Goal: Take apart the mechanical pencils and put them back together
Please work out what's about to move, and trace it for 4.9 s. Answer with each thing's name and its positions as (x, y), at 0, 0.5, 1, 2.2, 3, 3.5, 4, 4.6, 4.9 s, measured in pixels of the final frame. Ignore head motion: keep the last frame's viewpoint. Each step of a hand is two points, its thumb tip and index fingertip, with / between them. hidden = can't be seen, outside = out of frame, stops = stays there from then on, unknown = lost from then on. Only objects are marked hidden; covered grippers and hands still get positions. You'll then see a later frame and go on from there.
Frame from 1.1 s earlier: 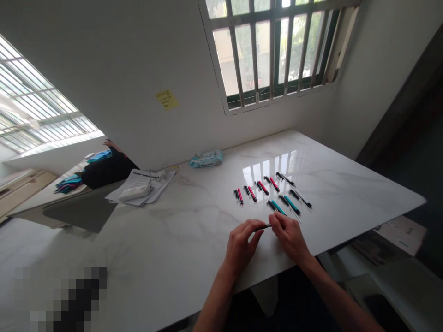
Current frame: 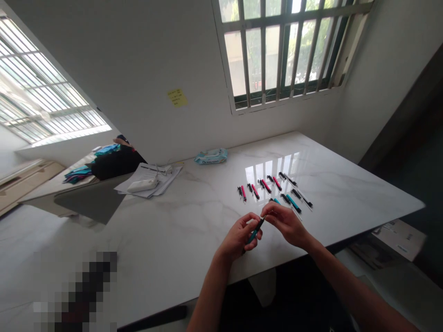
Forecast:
teal pencil barrel: (252, 236) (250, 239) (247, 236) (252, 224) (248, 222) (247, 222) (246, 221) (246, 217) (247, 216)
black pencil grip section: (260, 225) (255, 229) (251, 218) (259, 217) (251, 212) (250, 211) (249, 208) (257, 184) (264, 204)
left hand: (259, 219)/(258, 224) (254, 224)/(258, 225) (250, 219)/(251, 220) (261, 222)/(257, 227) (253, 216)/(251, 221) (251, 216)/(250, 218) (250, 215)/(249, 217) stops
right hand: (265, 217)/(263, 219) (260, 223)/(257, 222) (260, 200)/(260, 199) (252, 213)/(268, 221) (253, 209)/(248, 196) (250, 210)/(246, 194) (249, 209)/(246, 194) (255, 186)/(256, 177) (264, 207)/(260, 204)

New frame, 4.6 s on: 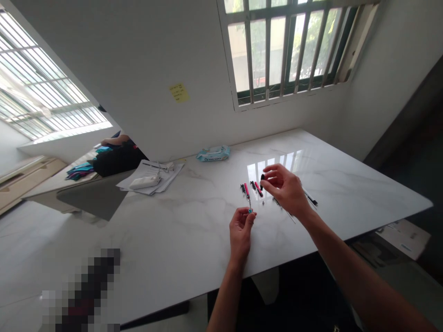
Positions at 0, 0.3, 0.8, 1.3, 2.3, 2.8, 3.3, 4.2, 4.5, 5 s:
teal pencil barrel: (251, 214) (252, 214) (252, 217) (256, 217) (257, 210) (259, 210) (260, 208) (259, 213) (264, 212) (274, 208)
black pencil grip section: (262, 181) (269, 202) stops
thin white refill tube: (250, 202) (251, 203) (250, 202) (260, 205) hidden hidden hidden hidden hidden (277, 217)
left hand: (254, 212)/(251, 212) (255, 212)/(253, 212) (255, 212)/(253, 213) (260, 217)/(260, 217) (262, 209)/(262, 206) (265, 210)/(263, 209) (265, 206)/(264, 207) (256, 203)/(256, 196) (256, 208)/(254, 204) (272, 219)/(268, 217)
right hand: (261, 183)/(262, 173) (269, 205)/(264, 202) (266, 203)/(263, 199) (257, 207)/(256, 210) (275, 203)/(273, 198) (275, 206)/(271, 201) (276, 215)/(270, 209) (268, 222)/(268, 221) (274, 217)/(273, 212) (281, 200)/(279, 191)

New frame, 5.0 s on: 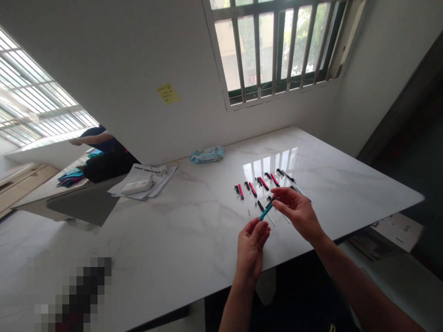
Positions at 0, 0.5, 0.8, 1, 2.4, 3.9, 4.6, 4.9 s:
teal pencil barrel: (267, 210) (270, 206) (276, 203) (275, 202) (266, 207) (266, 209) stops
left hand: (264, 221)/(261, 219) (259, 219)/(258, 216) (250, 227)/(246, 211) (248, 221)/(245, 209) (265, 217)/(270, 211) (256, 214)/(260, 204) (260, 213)/(258, 212) (226, 187)/(227, 187)
right hand: (273, 202)/(271, 193) (277, 198)/(275, 191) (280, 208)/(274, 207) (279, 211)/(272, 211) (274, 214)/(269, 214) (272, 212)/(266, 211) (275, 209)/(270, 208) (261, 194)/(253, 187)

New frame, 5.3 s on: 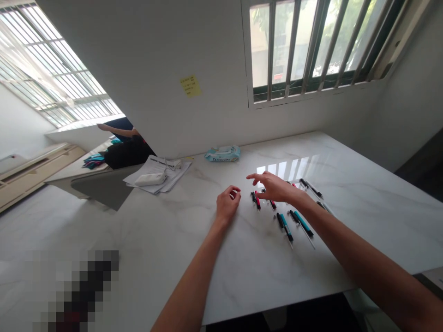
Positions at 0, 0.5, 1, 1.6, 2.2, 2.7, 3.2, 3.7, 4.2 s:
black pencil grip section: (253, 197) (253, 197) (253, 197) (253, 197) (253, 199) (254, 199) (253, 198) (245, 194) (239, 191)
left hand: (239, 193)/(241, 192) (240, 194)/(242, 193) (241, 194)/(243, 193) (241, 194)/(243, 193) (250, 200)/(249, 196) (250, 200)/(250, 200) (250, 203)/(250, 200) (247, 196)/(246, 195) (242, 192)/(242, 190)
right hand: (258, 193)/(246, 179) (257, 196)/(248, 186) (256, 198)/(247, 188) (256, 198)/(247, 191) (256, 196)/(248, 190) (254, 198)/(247, 191) (254, 197)/(247, 190) (251, 192)/(247, 189) (251, 187)/(248, 187)

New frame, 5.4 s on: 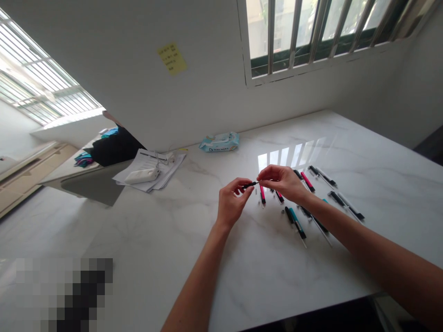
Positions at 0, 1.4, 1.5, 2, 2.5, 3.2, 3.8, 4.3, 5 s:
red pencil barrel: (262, 194) (262, 194) (262, 194) (262, 191) (257, 188) (245, 187) (253, 193) (253, 195) (246, 188)
black pencil grip section: (249, 184) (250, 185) (250, 185) (238, 177) (242, 180) (239, 178) (251, 184) (255, 188) (243, 179)
left hand: (253, 186)/(253, 185) (253, 187)/(252, 186) (253, 187)/(252, 186) (246, 179)/(245, 178) (250, 185)/(247, 181) (248, 183)/(245, 178) (258, 190)/(256, 185) (261, 193)/(259, 189) (250, 185)/(247, 180)
right hand: (259, 184)/(259, 180) (259, 183)/(258, 185) (259, 183)/(259, 186) (261, 203)/(251, 177) (259, 202)/(248, 176) (260, 203)/(257, 198) (260, 181)/(259, 181) (259, 186)/(257, 182) (259, 201)/(258, 206)

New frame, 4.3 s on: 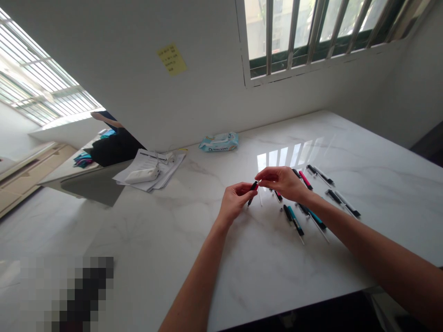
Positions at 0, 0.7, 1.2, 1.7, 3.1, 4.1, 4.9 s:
red pencil barrel: (252, 194) (245, 187) (239, 184) (246, 186) (242, 182) (253, 197) (253, 198)
black pencil grip section: (254, 186) (242, 178) (235, 176) (244, 180) (234, 174) (253, 188) (255, 188)
thin white refill tube: (261, 196) hidden hidden (273, 177) (232, 166) (261, 178) (264, 179)
left hand: (259, 192)/(258, 188) (249, 184)/(246, 179) (243, 181)/(239, 176) (251, 183)/(247, 179) (243, 180)/(240, 177) (260, 194)/(258, 191) (262, 194)/(260, 192)
right hand: (258, 185)/(256, 181) (258, 199)/(257, 205) (255, 202)/(255, 206) (267, 165)/(261, 164) (257, 190)/(255, 193) (267, 167)/(266, 162) (257, 191)/(256, 188)

